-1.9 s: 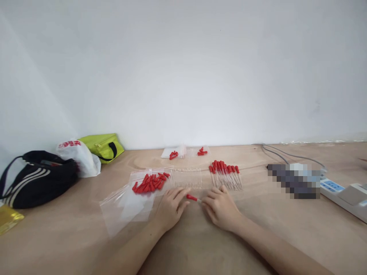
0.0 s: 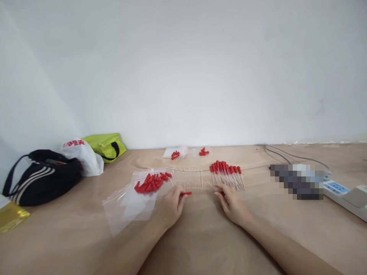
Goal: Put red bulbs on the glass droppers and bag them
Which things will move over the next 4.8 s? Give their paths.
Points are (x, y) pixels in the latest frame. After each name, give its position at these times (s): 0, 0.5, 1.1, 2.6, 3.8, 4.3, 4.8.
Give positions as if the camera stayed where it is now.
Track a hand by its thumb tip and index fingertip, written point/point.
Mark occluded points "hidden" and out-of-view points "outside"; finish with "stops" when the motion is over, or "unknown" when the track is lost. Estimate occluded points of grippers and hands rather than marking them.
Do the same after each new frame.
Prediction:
red rubber bulb: (187, 193) (193, 198) (194, 207) (208, 168) stops
glass dropper tube: (214, 189) (203, 198) (202, 205) hidden (211, 179) stops
glass dropper tube: hidden hidden hidden hidden (208, 193) (202, 200) (201, 204)
left hand: (184, 195)/(185, 196) (192, 199)/(197, 201) (196, 206)/(198, 211) (185, 201)/(185, 204) (188, 203)/(190, 204) (191, 202)/(193, 204) (195, 205)/(196, 208)
right hand: (218, 193)/(213, 190) (211, 202)/(204, 201) (214, 201)/(200, 202) (210, 174)/(210, 173) (212, 195)/(210, 198) (212, 202)/(205, 203) (209, 204)/(201, 204)

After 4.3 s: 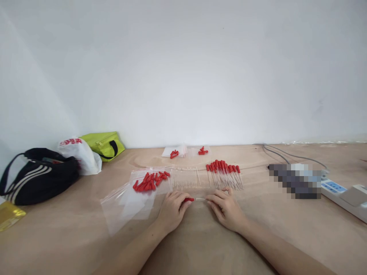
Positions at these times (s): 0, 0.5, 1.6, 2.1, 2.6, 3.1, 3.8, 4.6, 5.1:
red rubber bulb: (190, 199) (192, 205) (190, 203) (209, 167) (208, 167) hidden hidden hidden hidden
glass dropper tube: (201, 199) (200, 203) (197, 203) (212, 175) hidden hidden hidden hidden hidden
red rubber bulb: hidden hidden hidden hidden hidden hidden (189, 203) (192, 203) (194, 209)
glass dropper tube: hidden hidden hidden (198, 178) (198, 178) (198, 174) (205, 201) (200, 203) (202, 208)
left hand: (190, 201)/(192, 203) (193, 204)/(195, 208) (192, 205)/(193, 206) (187, 201)/(189, 201) (183, 196)/(184, 195) (158, 181)/(155, 183) (191, 203)/(193, 204) (193, 202)/(196, 205) (198, 210)/(197, 214)
right hand: (211, 202)/(204, 202) (208, 203)/(200, 203) (203, 205)/(200, 208) (213, 173)/(213, 172) (202, 178)/(203, 181) (200, 176)/(204, 178) (211, 203)/(212, 200) (206, 203)/(207, 207) (207, 206)/(208, 211)

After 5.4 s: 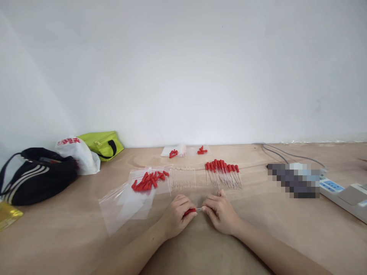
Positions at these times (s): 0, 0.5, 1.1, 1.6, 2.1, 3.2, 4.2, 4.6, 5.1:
red rubber bulb: (191, 211) (189, 205) (211, 167) hidden hidden hidden hidden hidden hidden
red rubber bulb: hidden hidden hidden hidden hidden (190, 200) (192, 206) (190, 208) (190, 210)
glass dropper tube: hidden hidden hidden hidden hidden (202, 198) (200, 206) (199, 208) (198, 209)
left hand: (197, 212)/(196, 215) (191, 205)/(193, 206) (188, 204)/(192, 202) (186, 202)/(189, 199) (160, 181)/(153, 186) (192, 202)/(193, 204) (193, 205)/(194, 210) (193, 209)/(194, 212) (193, 210)/(194, 213)
right hand: (204, 206)/(204, 214) (203, 206)/(201, 208) (215, 170)/(215, 170) (197, 176)/(198, 176) (194, 176)/(196, 175) (210, 201)/(204, 201) (208, 204)/(201, 205) (206, 206)/(202, 211) (202, 207)/(200, 214)

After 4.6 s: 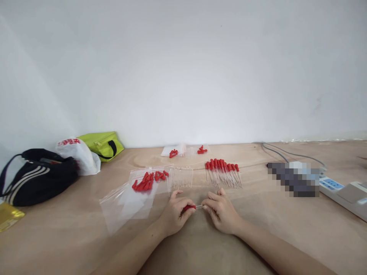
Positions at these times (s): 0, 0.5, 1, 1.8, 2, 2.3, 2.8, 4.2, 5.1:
red rubber bulb: (190, 207) (191, 209) (198, 182) hidden hidden hidden hidden hidden hidden
glass dropper tube: (200, 207) (198, 208) (207, 187) hidden hidden hidden hidden hidden hidden
red rubber bulb: hidden hidden hidden hidden hidden hidden (188, 202) (192, 208) (205, 167)
glass dropper tube: hidden hidden hidden hidden hidden (191, 173) (211, 192) (200, 207) (210, 174)
left hand: (193, 208)/(195, 211) (194, 209)/(194, 212) (187, 201)/(190, 192) (185, 197)/(186, 196) (161, 180)/(160, 178) (157, 178)/(156, 179) (189, 205)/(193, 200) (196, 208)/(194, 212) (188, 203)/(189, 206)
right hand: (206, 205)/(203, 210) (203, 206)/(200, 213) (211, 191)/(208, 192) (197, 175)/(200, 173) (192, 176)/(195, 172) (193, 177)/(195, 172) (217, 195)/(210, 194) (207, 205)/(203, 209) (211, 175)/(207, 173)

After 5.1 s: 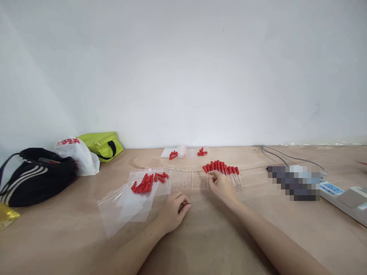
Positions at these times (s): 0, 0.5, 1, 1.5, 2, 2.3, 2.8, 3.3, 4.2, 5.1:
red rubber bulb: hidden hidden hidden (184, 199) (193, 201) (192, 200) (194, 208) (192, 212) (205, 168) (204, 168)
glass dropper tube: hidden hidden (191, 175) (211, 197) (202, 200) (202, 199) (202, 207) (200, 212) (208, 176) hidden
left hand: (188, 205)/(188, 209) (187, 204)/(188, 207) (161, 182)/(165, 182) (189, 200)/(188, 203) (190, 203)/(197, 200) (191, 201)/(197, 202) (196, 208)/(198, 213) (197, 214)/(198, 216) (187, 207)/(190, 207) (168, 174)/(167, 173)
right hand: (211, 178)/(208, 175) (200, 175)/(200, 176) (197, 182)/(196, 179) (219, 202)/(212, 200) (210, 204)/(202, 201) (210, 203)/(202, 200) (209, 206)/(199, 205) (206, 210)/(202, 215) (208, 173)/(208, 173) (191, 179)/(190, 181)

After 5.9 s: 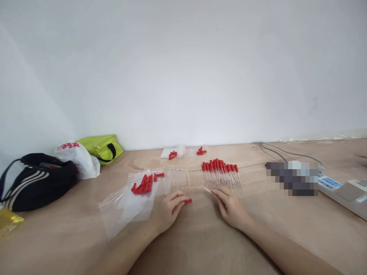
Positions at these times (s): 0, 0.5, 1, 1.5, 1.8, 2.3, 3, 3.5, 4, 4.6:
red rubber bulb: (188, 201) (188, 202) (188, 203) (188, 208) (189, 209) (188, 213) (201, 178) (190, 186) (201, 170) (201, 168)
glass dropper tube: (208, 190) (200, 200) (198, 203) (198, 207) (198, 208) (196, 213) (207, 198) (195, 197) (199, 188) (204, 180)
left hand: (181, 199)/(189, 198) (187, 203)/(192, 205) (189, 203)/(192, 207) (190, 208)/(193, 213) (191, 209)/(192, 213) (191, 213)/(193, 217) (185, 207)/(188, 203) (186, 207)/(190, 205) (185, 207)/(189, 206) (152, 180)/(149, 175)
right hand: (217, 198)/(208, 192) (208, 202)/(205, 205) (206, 204)/(203, 208) (206, 204)/(202, 209) (207, 205)/(204, 211) (203, 209)/(203, 218) (201, 179)/(202, 183) (196, 199)/(202, 200) (202, 182)/(202, 186) (185, 181)/(187, 180)

